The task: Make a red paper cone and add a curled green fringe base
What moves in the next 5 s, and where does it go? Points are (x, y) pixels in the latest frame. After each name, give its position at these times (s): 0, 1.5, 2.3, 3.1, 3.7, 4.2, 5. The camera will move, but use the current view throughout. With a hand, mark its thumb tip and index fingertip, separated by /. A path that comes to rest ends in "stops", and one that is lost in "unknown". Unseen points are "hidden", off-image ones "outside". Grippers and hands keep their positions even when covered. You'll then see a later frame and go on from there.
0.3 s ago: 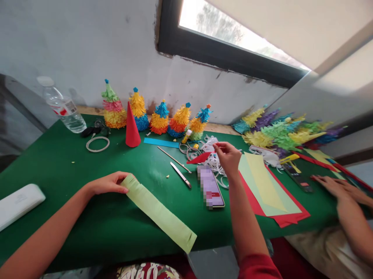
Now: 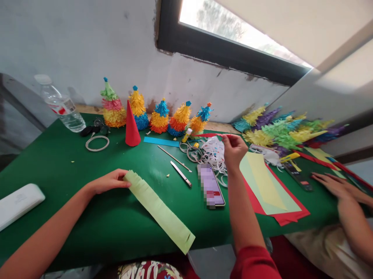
light green fringed paper strip: (159, 210) (159, 204) (154, 187) stops
thin wooden stick: (175, 159) (174, 149) (146, 166) (147, 168) stops
red triangular paper scrap: (210, 136) (202, 143) stops
left hand: (132, 185)/(137, 182) (135, 167)/(140, 170) (134, 159)/(135, 156) (135, 156)/(132, 158) (134, 155)/(132, 159) (133, 160)/(131, 161) (134, 164)/(133, 160)
right hand: (223, 136)/(223, 136) (187, 159)/(183, 157) (156, 173)/(154, 173) (156, 172)/(155, 173) (157, 172)/(155, 171) (158, 170)/(156, 170) (156, 172)/(156, 175)

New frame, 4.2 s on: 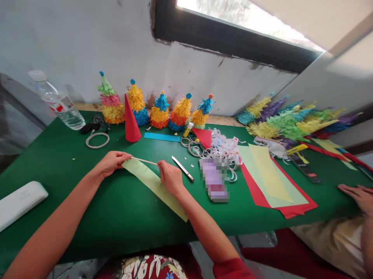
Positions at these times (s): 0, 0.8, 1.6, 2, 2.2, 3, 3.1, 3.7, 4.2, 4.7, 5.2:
light green fringed paper strip: (156, 185) (156, 185) (157, 185) (157, 183) (156, 183) (157, 178) (158, 177) (166, 182) (157, 168) (151, 168) (149, 169)
thin wooden stick: (148, 162) (148, 164) (148, 164) (145, 165) (146, 166) (155, 161) (155, 150) (143, 152) (146, 153) (146, 158) (145, 161)
left hand: (133, 156)/(132, 157) (135, 160)/(134, 156) (134, 158)/(133, 153) (133, 160)/(133, 152) (133, 157)/(133, 151) (127, 154)/(126, 147) (129, 155)/(128, 147) (141, 163)/(144, 151) (132, 151)/(134, 146) (128, 146)/(127, 147) (128, 146)/(126, 149)
right hand: (159, 166)/(157, 166) (157, 167)/(157, 170) (156, 167)/(156, 169) (155, 168)/(155, 172) (154, 168)/(155, 173) (163, 162)/(164, 168) (166, 158)/(165, 164) (154, 159)/(153, 165) (158, 161)/(157, 166) (154, 163)/(153, 168) (154, 163)/(153, 169)

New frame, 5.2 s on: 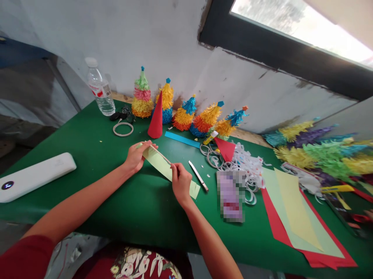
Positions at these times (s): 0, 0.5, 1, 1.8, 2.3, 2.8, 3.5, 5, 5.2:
light green fringed paper strip: (168, 168) (167, 169) (167, 169) (168, 171) (169, 172) (170, 172) (171, 171) (162, 174) (160, 173)
right hand: (173, 164)/(170, 169) (169, 168)/(166, 171) (167, 169)/(169, 176) (171, 168)/(168, 171) (167, 170)/(168, 176) (167, 172)/(167, 177) (169, 169)/(169, 172) (167, 169)/(164, 173) (165, 170)/(163, 173)

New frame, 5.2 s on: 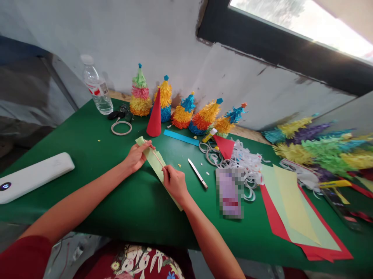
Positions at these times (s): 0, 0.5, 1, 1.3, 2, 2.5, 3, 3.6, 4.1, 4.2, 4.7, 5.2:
thin wooden stick: (160, 163) (160, 162) (159, 160) (159, 162) (158, 163) (162, 155) (166, 152) (161, 157) (160, 160) (160, 160) (158, 161) (158, 164)
left hand: (152, 140)/(148, 142) (153, 140)/(149, 142) (152, 142)/(151, 142) (153, 145)/(155, 142) (147, 141)/(149, 138) (151, 144)/(156, 138) (153, 144)/(157, 140) (152, 142)/(153, 140) (153, 140)/(150, 142) (153, 141)/(151, 142) (152, 143)/(154, 141) (154, 144)/(154, 143)
right hand: (164, 168)/(162, 172) (164, 168)/(160, 171) (163, 168)/(159, 171) (161, 170)/(164, 176) (163, 173)/(165, 175) (166, 164)/(163, 169) (170, 163)/(168, 168) (166, 166)/(163, 171) (166, 167)/(163, 170) (165, 167)/(163, 170) (161, 169)/(158, 174) (159, 171)/(164, 178)

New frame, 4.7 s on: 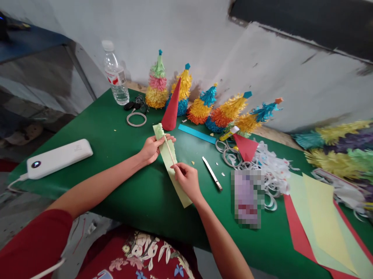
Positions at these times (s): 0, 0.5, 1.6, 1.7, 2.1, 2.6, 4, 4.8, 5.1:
light green fringed paper strip: (171, 165) (172, 166) (176, 162) (174, 161) (173, 157) (171, 155) (170, 156) (172, 156) (174, 159)
thin wooden stick: (171, 156) (172, 159) (177, 150) (177, 149) (184, 146) (177, 154) (172, 155) (181, 150) (176, 149)
left hand: (167, 136)/(169, 135) (169, 138)/(169, 137) (166, 137)/(171, 127) (166, 139)/(173, 129) (168, 139)/(173, 134) (167, 134)/(168, 133) (166, 136)/(170, 134) (164, 135)/(170, 129) (168, 136)/(174, 133)
right hand: (175, 165)/(171, 169) (172, 167)/(177, 174) (180, 161)/(180, 165) (180, 160)/(179, 165) (184, 160)/(181, 163) (181, 162)/(177, 166) (174, 166)/(177, 173) (184, 162)/(184, 166) (179, 161)/(178, 165)

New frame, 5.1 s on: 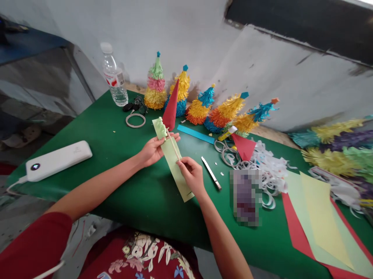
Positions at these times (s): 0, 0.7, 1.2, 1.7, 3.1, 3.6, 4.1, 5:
light green fringed paper strip: (173, 160) (171, 154) (168, 155) (166, 155) (177, 176) (180, 180) (183, 180) (175, 157)
thin wooden stick: (175, 150) (177, 149) (176, 155) (174, 157) (182, 160) (178, 187) (177, 185) (184, 162)
left hand: (167, 137)/(173, 133) (168, 139)/(173, 133) (167, 135)/(165, 136) (167, 135)/(165, 136) (180, 151)/(179, 152) (181, 155)/(179, 155) (181, 156)/(181, 153) (169, 139)/(168, 136)
right hand: (178, 162)/(178, 165) (182, 161)/(180, 166) (180, 162)/(177, 165) (177, 163)/(176, 165) (180, 159)/(180, 157) (182, 158)/(181, 162) (187, 157)/(185, 160) (184, 160)/(181, 168)

